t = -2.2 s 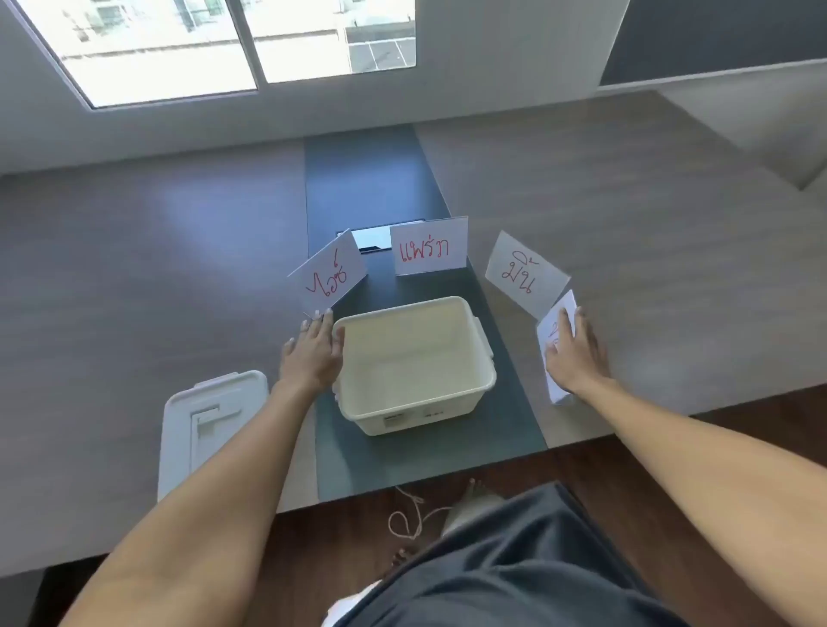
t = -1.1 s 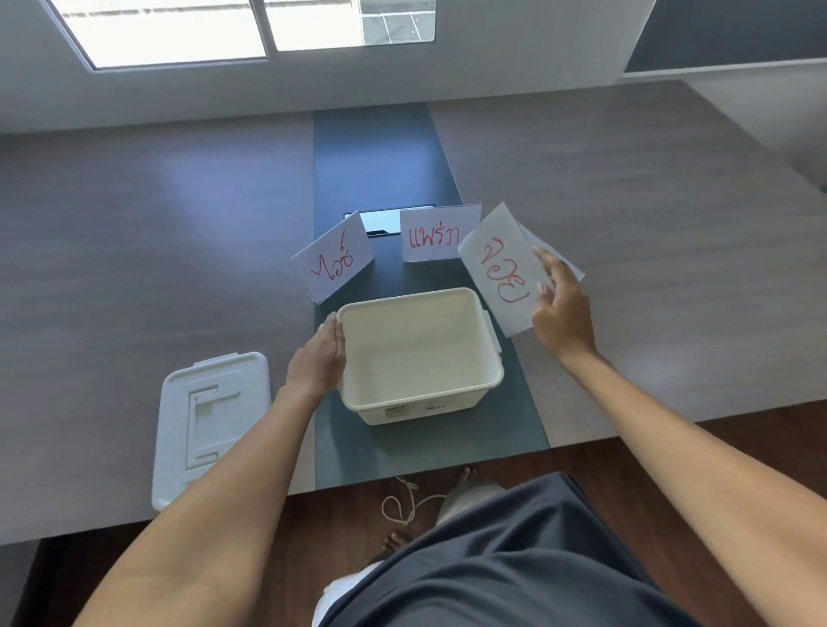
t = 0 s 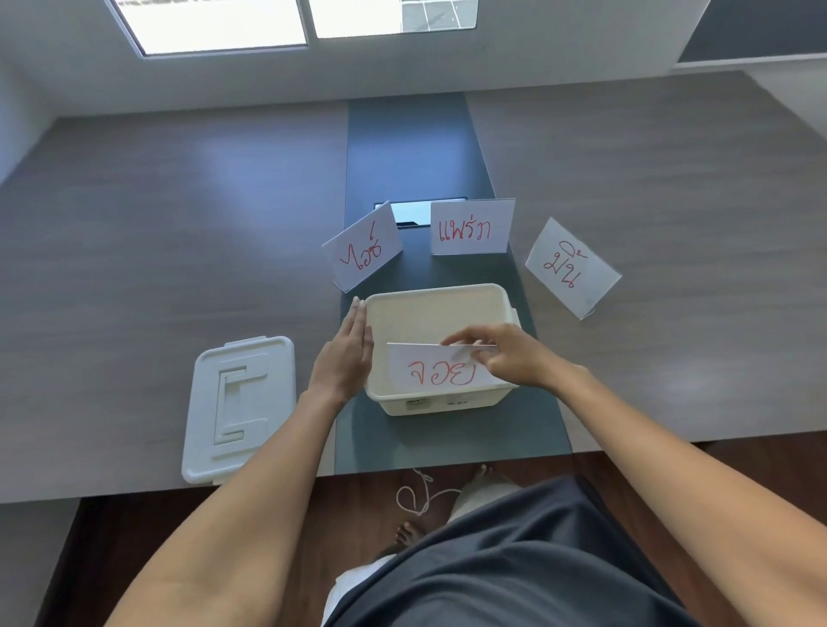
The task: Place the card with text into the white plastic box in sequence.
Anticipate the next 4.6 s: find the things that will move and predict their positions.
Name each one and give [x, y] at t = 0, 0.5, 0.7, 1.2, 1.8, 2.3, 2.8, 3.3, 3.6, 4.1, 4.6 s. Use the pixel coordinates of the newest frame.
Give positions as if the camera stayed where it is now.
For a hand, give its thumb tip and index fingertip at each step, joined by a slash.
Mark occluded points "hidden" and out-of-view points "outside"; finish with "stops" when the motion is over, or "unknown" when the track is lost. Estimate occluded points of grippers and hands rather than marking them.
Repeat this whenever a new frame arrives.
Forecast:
white card with red text จอย: [443, 370] [440, 389] [447, 386] stops
white card with red text มิ้น: [571, 268] [571, 268] [571, 268] [564, 257] [566, 263] [561, 273] [533, 231] [457, 281] [450, 334] [445, 370] [446, 374]
right hand: [479, 350]/[446, 343] [473, 377]/[450, 378] [473, 333]/[462, 330] [577, 276]/[581, 252] [585, 283]/[598, 268] [595, 284]/[593, 273] [590, 236]/[581, 226] [523, 263]/[504, 253] [505, 308]/[485, 300] [487, 353]/[472, 350] [489, 292]/[482, 297]

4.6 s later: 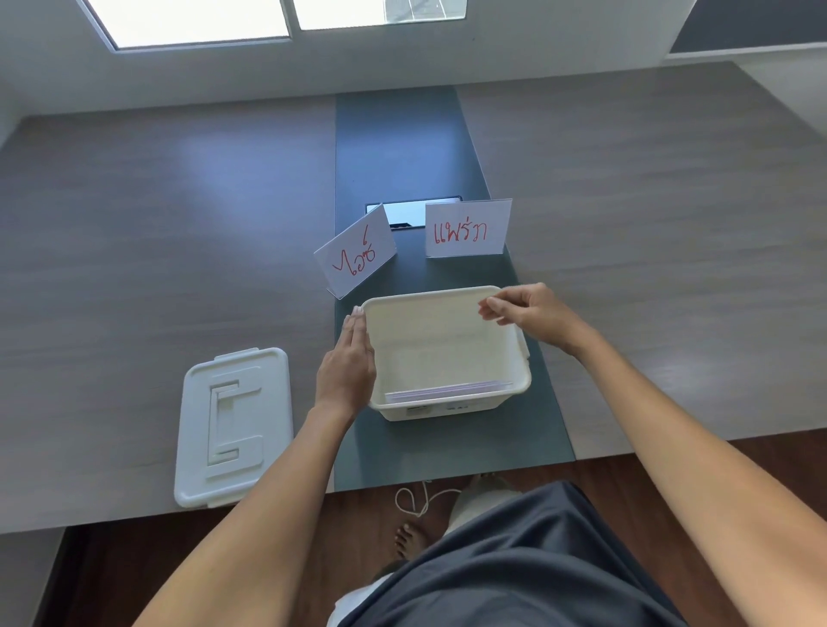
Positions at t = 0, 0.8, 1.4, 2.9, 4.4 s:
white card with red text แพร่วา: [468, 229] [468, 229] [461, 233] [452, 329] [447, 378]
right hand: [490, 303]/[482, 307] [485, 229]/[488, 199] [494, 237]/[486, 207] [503, 306]/[481, 305] [427, 248]/[426, 218]

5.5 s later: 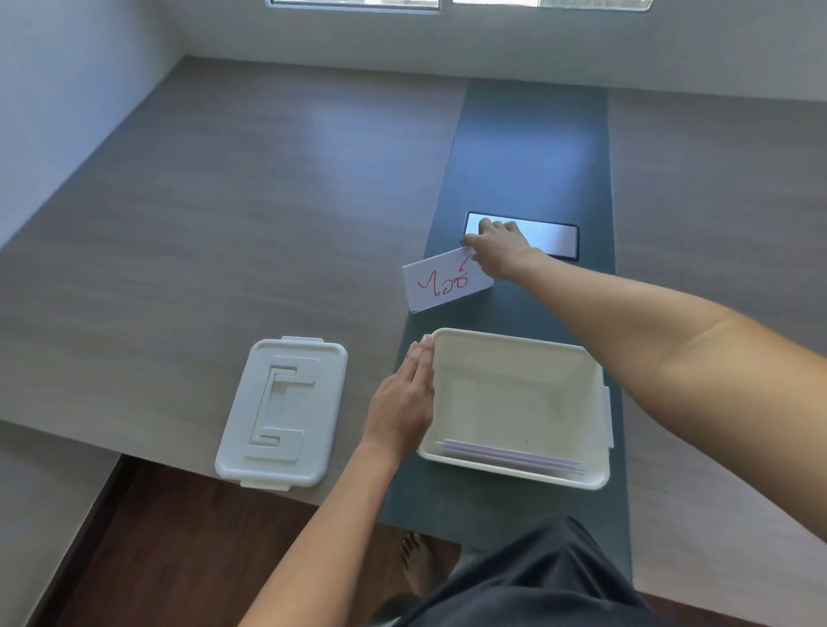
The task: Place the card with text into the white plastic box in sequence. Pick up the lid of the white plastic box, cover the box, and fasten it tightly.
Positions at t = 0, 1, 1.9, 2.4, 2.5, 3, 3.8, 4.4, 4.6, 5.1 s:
white card with red text ไอซ์: [447, 278] [529, 268] [519, 402] [505, 441] [503, 445] stops
left hand: [423, 379]/[429, 337] [425, 379]/[433, 342] [429, 375]/[435, 340] [427, 375]/[434, 340] [427, 375]/[433, 340] [429, 373]/[433, 337] [290, 414]/[264, 376] [242, 468]/[201, 463] [258, 473]/[217, 475] [253, 474]/[240, 471]
right hand: [480, 252]/[470, 243] [581, 254]/[564, 252] [566, 379]/[552, 384] [546, 439]/[530, 439] [549, 448]/[532, 448] [524, 389]/[517, 360] [379, 351]/[377, 307] [306, 367]/[302, 335] [310, 367]/[307, 336] [303, 368]/[311, 337]

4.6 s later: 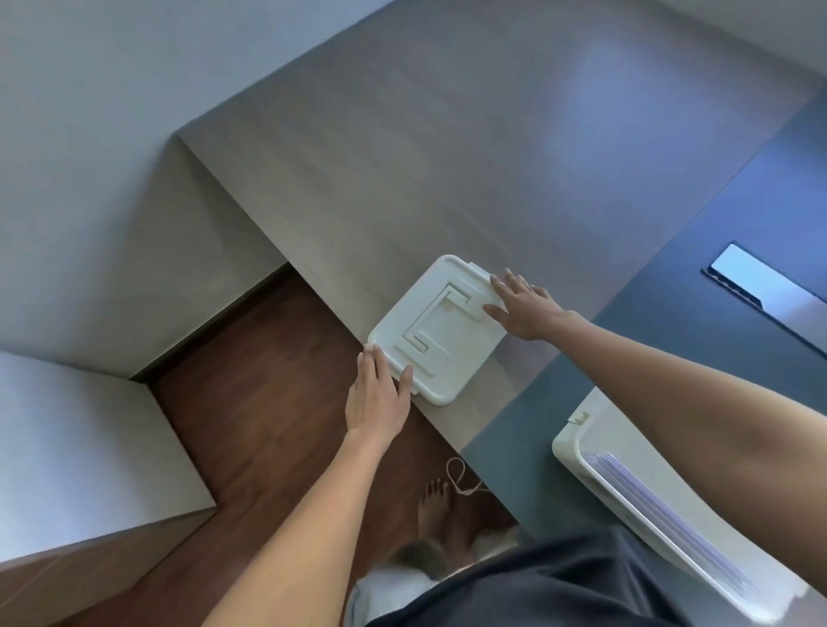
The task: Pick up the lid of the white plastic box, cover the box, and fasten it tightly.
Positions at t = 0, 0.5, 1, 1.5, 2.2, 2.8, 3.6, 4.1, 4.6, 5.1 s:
white plastic lid with handle: [439, 328] [441, 329] [447, 338] [506, 293] [690, 380] [729, 472] [707, 477] [700, 474] [700, 470] [704, 463]
white plastic box: [665, 498] [665, 498] [665, 498] [665, 498] [665, 498] [665, 498] [665, 498] [665, 498] [665, 498] [649, 502]
left hand: [410, 368]/[373, 346] [403, 365]/[389, 355] [386, 359]/[398, 351] [430, 295]/[430, 264] [600, 324]/[589, 281] [642, 403]/[672, 398] [625, 404]/[635, 361] [627, 391]/[617, 372] [632, 390]/[618, 390] [637, 376]/[629, 379]
right hand: [488, 306]/[496, 275] [480, 303]/[497, 278] [499, 303]/[515, 320] [600, 265]/[591, 275] [823, 428]/[809, 435] outside [826, 560]/[809, 559] [823, 557]/[792, 550] [813, 543]/[796, 535] [805, 526]/[820, 526]

